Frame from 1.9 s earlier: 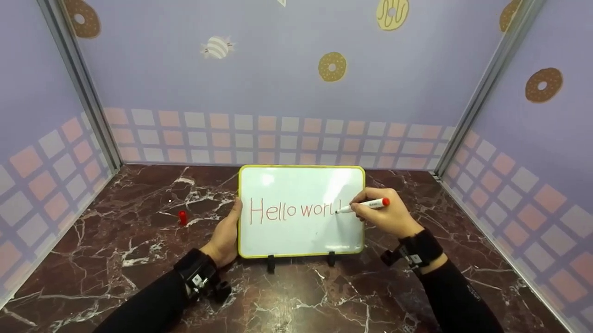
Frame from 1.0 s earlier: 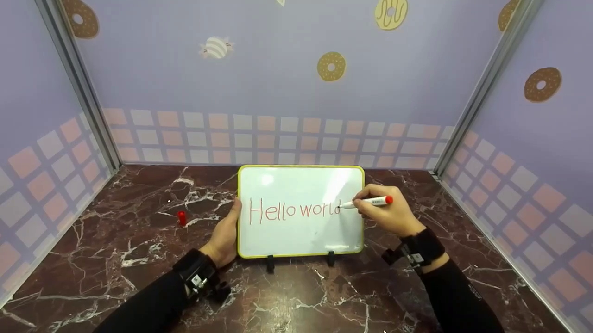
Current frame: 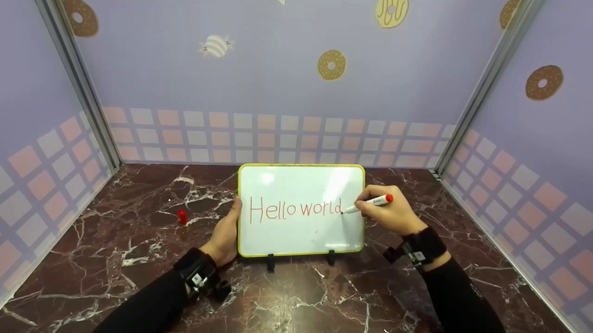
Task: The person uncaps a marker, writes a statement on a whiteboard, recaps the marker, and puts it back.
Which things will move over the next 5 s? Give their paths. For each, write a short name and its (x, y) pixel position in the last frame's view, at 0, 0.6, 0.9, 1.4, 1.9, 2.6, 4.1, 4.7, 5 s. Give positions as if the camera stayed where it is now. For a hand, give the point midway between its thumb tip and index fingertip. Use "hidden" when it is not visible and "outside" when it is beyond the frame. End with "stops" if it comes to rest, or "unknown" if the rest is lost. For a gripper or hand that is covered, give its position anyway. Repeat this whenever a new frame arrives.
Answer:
white marker with red end: (368, 204) (369, 204) (373, 202) (376, 197) (378, 195) (376, 195) (374, 200) stops
right hand: (354, 202) (356, 202) (358, 199) (362, 193) (363, 190) (362, 189) (361, 197) stops

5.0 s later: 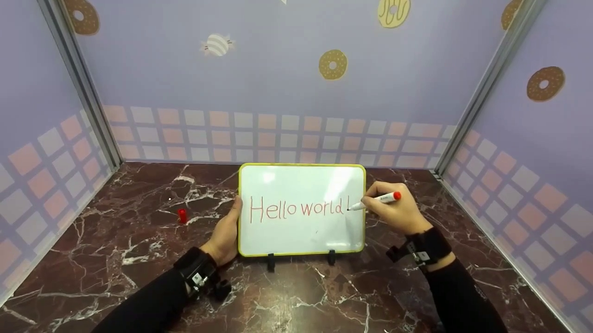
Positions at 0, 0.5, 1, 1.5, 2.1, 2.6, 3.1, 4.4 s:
white marker with red end: (375, 202) (374, 203) (373, 204) (373, 204) (375, 199) (369, 199) (363, 199) (338, 213)
left hand: (247, 193) (247, 193) (248, 193) (248, 194) (247, 194) (247, 190) (242, 189) (199, 183)
right hand: (361, 199) (361, 200) (361, 201) (360, 201) (362, 196) (356, 194) (350, 194) (328, 209)

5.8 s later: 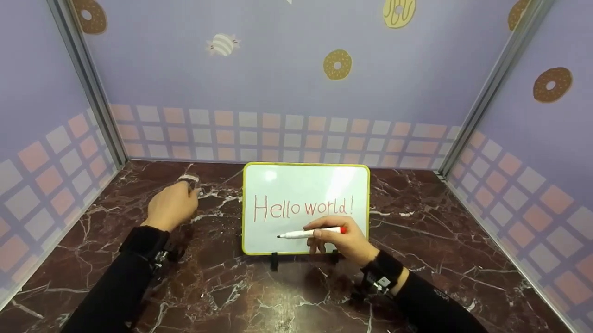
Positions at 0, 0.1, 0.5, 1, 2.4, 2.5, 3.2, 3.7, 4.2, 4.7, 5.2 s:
white marker with red end: (313, 233) (313, 233) (312, 228) (315, 222) (315, 221) (315, 221) (313, 222) (313, 223) stops
red marker cap: hidden hidden (214, 184) (259, 201) (280, 220) (282, 221) stops
left hand: (193, 192) (199, 186) (225, 179) (262, 196) (283, 216) (285, 217) (288, 221) stops
right hand: (307, 229) (307, 229) (309, 226) (314, 220) (313, 219) (312, 220) (311, 220) (310, 222) (308, 224) stops

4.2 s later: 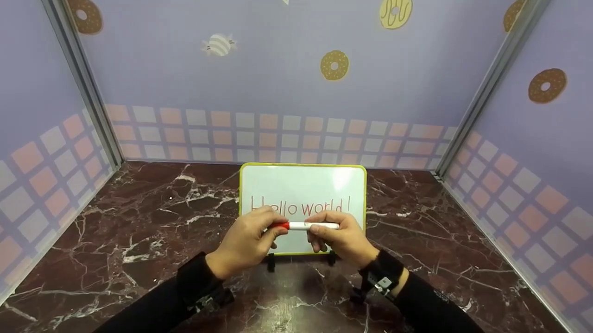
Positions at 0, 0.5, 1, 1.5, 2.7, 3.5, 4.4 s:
white marker with red end: (309, 226) (307, 228) (307, 226) (311, 220) (393, 167) (395, 198) (392, 210)
red marker cap: (282, 226) (280, 227) (280, 224) (287, 216) (385, 150) (384, 187) (382, 201)
left hand: (285, 223) (284, 226) (286, 225) (286, 215) (221, 166) (210, 177) (212, 185)
right hand: (305, 224) (303, 227) (304, 227) (312, 217) (390, 171) (393, 199) (390, 214)

